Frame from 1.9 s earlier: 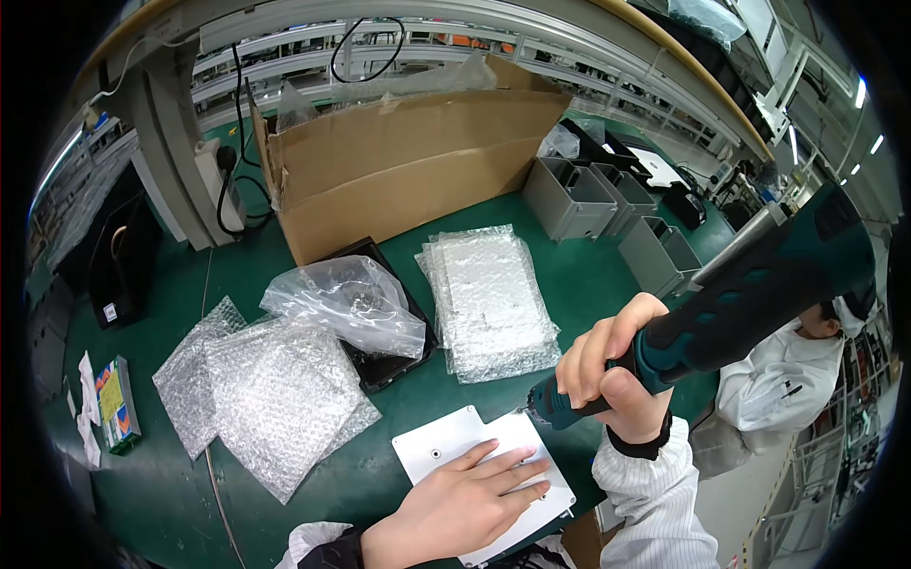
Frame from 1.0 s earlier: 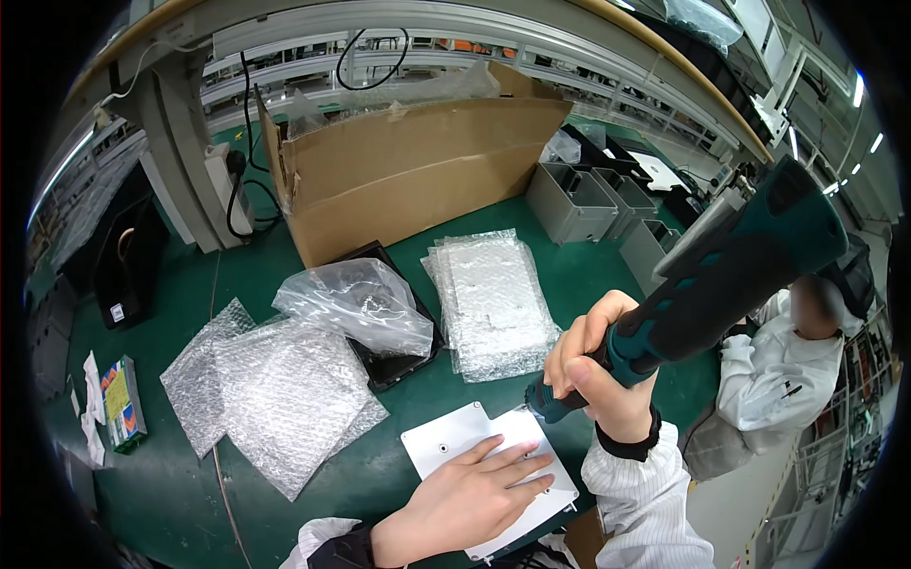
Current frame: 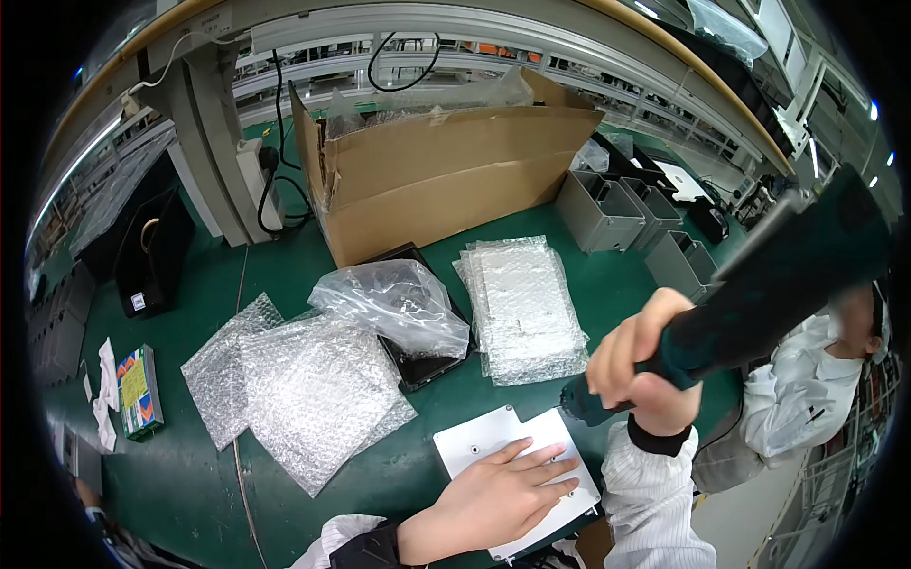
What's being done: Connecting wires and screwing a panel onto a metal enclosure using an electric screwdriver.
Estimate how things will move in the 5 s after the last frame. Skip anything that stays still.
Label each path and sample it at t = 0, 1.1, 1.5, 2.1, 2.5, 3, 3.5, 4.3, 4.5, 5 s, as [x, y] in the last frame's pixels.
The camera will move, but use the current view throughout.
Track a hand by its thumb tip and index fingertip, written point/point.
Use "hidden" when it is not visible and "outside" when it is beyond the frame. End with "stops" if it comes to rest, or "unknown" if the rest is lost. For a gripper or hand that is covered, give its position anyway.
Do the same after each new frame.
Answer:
teal and black electric screwdriver: [719, 324] [660, 283] [665, 285] [665, 294] [651, 292] [672, 568] outside outside stops
left hand: [555, 503]/[573, 482] [560, 505]/[577, 484] [554, 505]/[576, 482] [556, 507]/[577, 483] [557, 502]/[575, 483] [564, 502]/[580, 482] [570, 496]/[583, 478] stops
right hand: [635, 386]/[658, 344] [542, 366]/[570, 329] [541, 363]/[567, 333] [538, 372]/[565, 342] [565, 391]/[576, 342] outside outside outside stops

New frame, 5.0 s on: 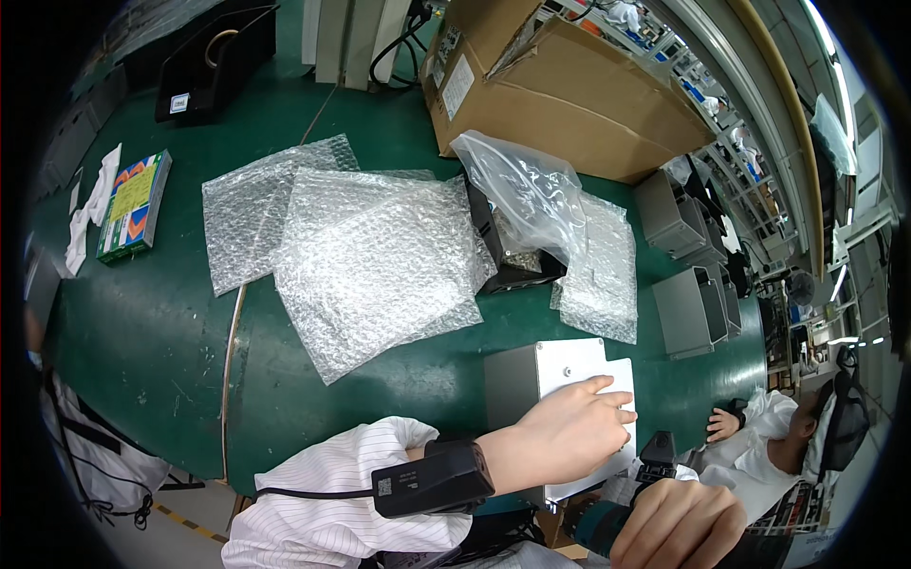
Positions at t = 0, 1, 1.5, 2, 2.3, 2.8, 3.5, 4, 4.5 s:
teal and black electric screwdriver: [658, 533] [751, 515] [790, 500] [675, 326] [647, 323] [640, 321] [653, 330] stops
metal enclosure with white panel: [562, 417] [557, 375] [573, 408] [577, 405] [597, 387] hidden hidden hidden hidden
left hand: [609, 450]/[614, 438] [603, 445]/[605, 431] [598, 455]/[610, 437] [581, 442]/[596, 432] [579, 445]/[597, 433] [572, 444]/[588, 433] [567, 450]/[585, 439] unknown
right hand: outside outside/[686, 551] [783, 542]/[773, 515] [652, 330]/[679, 316] [626, 318]/[654, 313] [618, 318]/[639, 313] [603, 320]/[607, 312] [597, 322]/[601, 313] [593, 317]/[598, 310]

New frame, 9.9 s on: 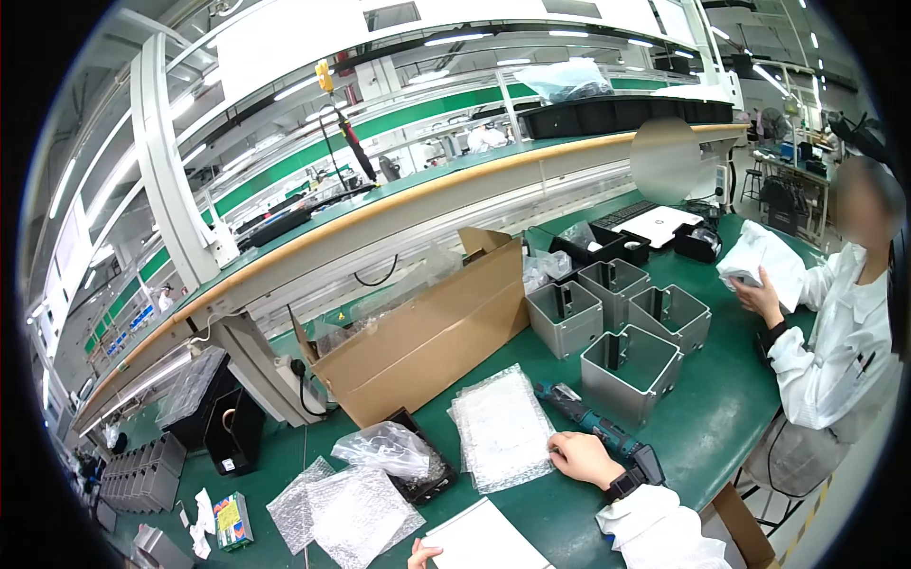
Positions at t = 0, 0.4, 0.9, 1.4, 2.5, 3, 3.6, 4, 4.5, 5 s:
metal enclosure with white panel: [481, 543] [476, 549] [480, 549] [431, 564] [231, 555] [231, 540] hidden hidden hidden hidden
left hand: outside outside/[487, 547] outside/[537, 526] outside outside [466, 530]/[467, 526] [523, 546]/[531, 539] stops
right hand: [553, 455]/[554, 449] [558, 452]/[558, 446] [557, 454]/[558, 446] [563, 451]/[562, 444] [571, 449]/[570, 442] [555, 455]/[555, 447] [548, 455]/[547, 446] [548, 457]/[547, 449] unknown

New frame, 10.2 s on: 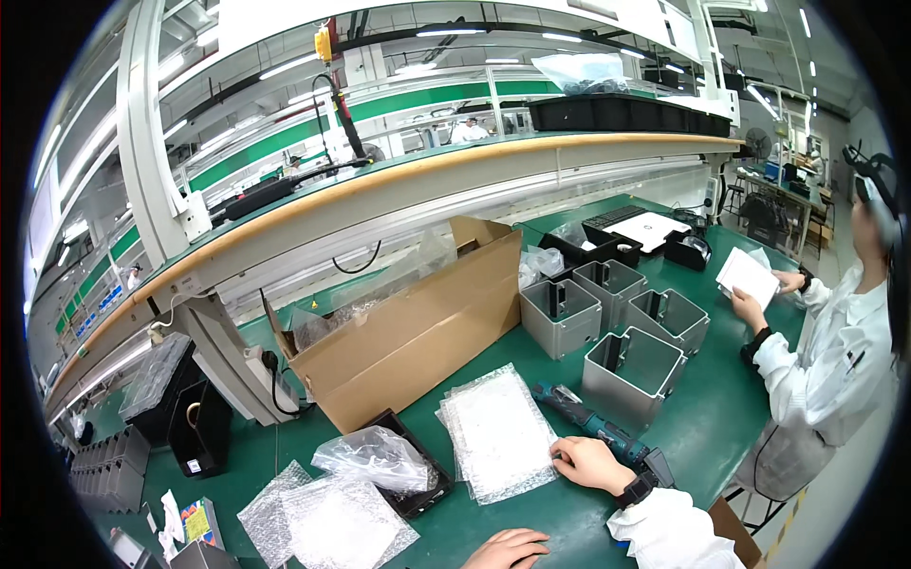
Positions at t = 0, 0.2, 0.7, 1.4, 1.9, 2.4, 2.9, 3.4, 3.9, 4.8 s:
open gray metal enclosure: [633, 374] [633, 374] [633, 374] [633, 374] [633, 374] [632, 375] [659, 357] [537, 547] [522, 545] [522, 545]
right hand: [560, 462]/[560, 453] [556, 462]/[555, 453] [551, 462]/[548, 452] [550, 463]/[548, 453] [556, 518]/[550, 503] [670, 401]/[661, 380] [667, 406]/[671, 398] outside [528, 473]/[509, 442] [564, 397]/[557, 395]

